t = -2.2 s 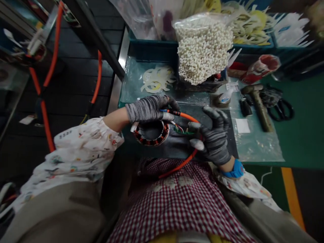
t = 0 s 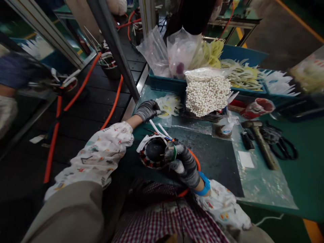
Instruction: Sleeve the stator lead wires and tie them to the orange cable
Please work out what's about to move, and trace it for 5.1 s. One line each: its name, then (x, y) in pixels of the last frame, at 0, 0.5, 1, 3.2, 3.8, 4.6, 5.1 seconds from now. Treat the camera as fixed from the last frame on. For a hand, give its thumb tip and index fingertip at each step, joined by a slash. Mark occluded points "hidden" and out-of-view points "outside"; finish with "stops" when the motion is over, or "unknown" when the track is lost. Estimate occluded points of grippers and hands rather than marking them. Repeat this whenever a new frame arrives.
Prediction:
stator with white sleeves and orange cable: (154, 151) (157, 151) (157, 152) (172, 165) (176, 159) (161, 147) (163, 148)
curved white insulation piece: hidden (146, 166) (153, 173) hidden hidden hidden hidden
left hand: (160, 112)/(158, 111) (148, 159)/(160, 150) (153, 170)/(161, 163) (173, 181)/(171, 160) (173, 171)/(180, 148) (157, 165)/(165, 160) (156, 165)/(165, 161)
right hand: (166, 163)/(165, 157) (194, 145)/(182, 144) (180, 157)/(172, 151) (178, 178)/(177, 165) (178, 168)/(175, 146) (216, 112)/(226, 107) (233, 145)/(230, 143)

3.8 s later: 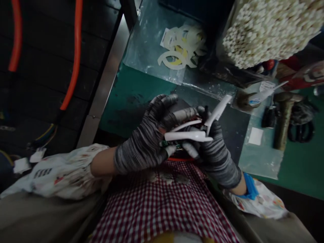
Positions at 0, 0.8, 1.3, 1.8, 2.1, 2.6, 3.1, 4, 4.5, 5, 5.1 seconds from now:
stator with white sleeves and orange cable: (183, 127) (166, 109) (167, 111) (171, 110) (172, 111) (172, 110) (171, 112) (169, 112) (165, 110) stops
thin white cable tie: hidden hidden (244, 138) (180, 147) (177, 116) (177, 134) (176, 131) (172, 122) (183, 115) (192, 110) (191, 108)
left hand: (176, 140)/(196, 113) (156, 130)/(168, 125) (156, 130)/(168, 127) (171, 131)/(169, 126) (172, 135)/(172, 126) (173, 132)/(172, 126) (173, 133)/(172, 126) (176, 131)/(174, 124) unknown
right hand: (182, 136)/(185, 110) (272, 64)/(293, 55) outside/(320, 117) (199, 176)/(187, 161) (174, 138)/(173, 132) (173, 121)/(169, 115) (181, 125)/(179, 121) (167, 119)/(162, 117) (172, 107)/(175, 86) (194, 78)/(202, 63) (220, 57)/(228, 47)

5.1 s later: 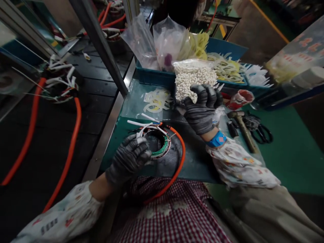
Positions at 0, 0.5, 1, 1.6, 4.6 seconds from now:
stator with white sleeves and orange cable: (154, 142) (157, 138) (158, 138) (156, 138) (162, 152)
small white glue bottle: (212, 120) (212, 120) (212, 120) (212, 120) (176, 174)
thin white cable tie: (173, 136) (174, 123) (175, 122) (175, 122) (182, 164)
thin white cable tie: hidden (185, 139) (172, 147) (160, 154) (172, 188)
left hand: (151, 153)/(150, 155) (159, 153)/(157, 149) (158, 154)/(158, 151) (161, 154)/(160, 149) (157, 174)/(159, 154)
right hand: (179, 104)/(182, 99) (211, 121)/(208, 120) unknown

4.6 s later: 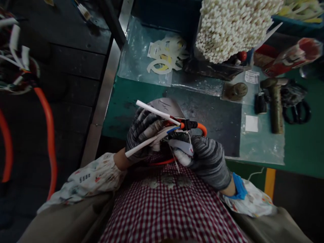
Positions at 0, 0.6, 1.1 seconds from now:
stator with white sleeves and orange cable: (167, 123) (185, 121) (195, 104)
small white glue bottle: (181, 146) (205, 141) (219, 123)
thin white cable tie: (189, 137) (208, 130) hidden
thin white cable tie: (175, 159) (188, 154) (199, 143)
left hand: (159, 145)/(163, 124) (184, 126)/(197, 104) (200, 100)/(202, 90)
right hand: (175, 148)/(173, 138) (192, 141)/(192, 135) (207, 123)/(210, 116)

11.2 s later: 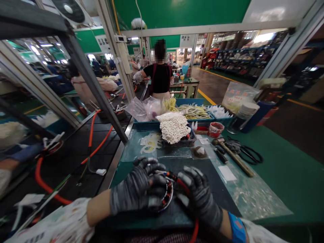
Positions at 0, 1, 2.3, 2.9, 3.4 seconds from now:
stator with white sleeves and orange cable: (158, 191) (165, 193) (155, 190) (155, 189) (156, 187)
left hand: (163, 205)/(164, 180) (180, 197)/(185, 190) (146, 146)/(141, 148) (147, 150)/(144, 149) (144, 175)/(151, 162)
right hand: (179, 189)/(175, 179) (186, 193)/(176, 188) (167, 198)/(167, 185) (166, 202)/(167, 194) (182, 177)/(179, 180)

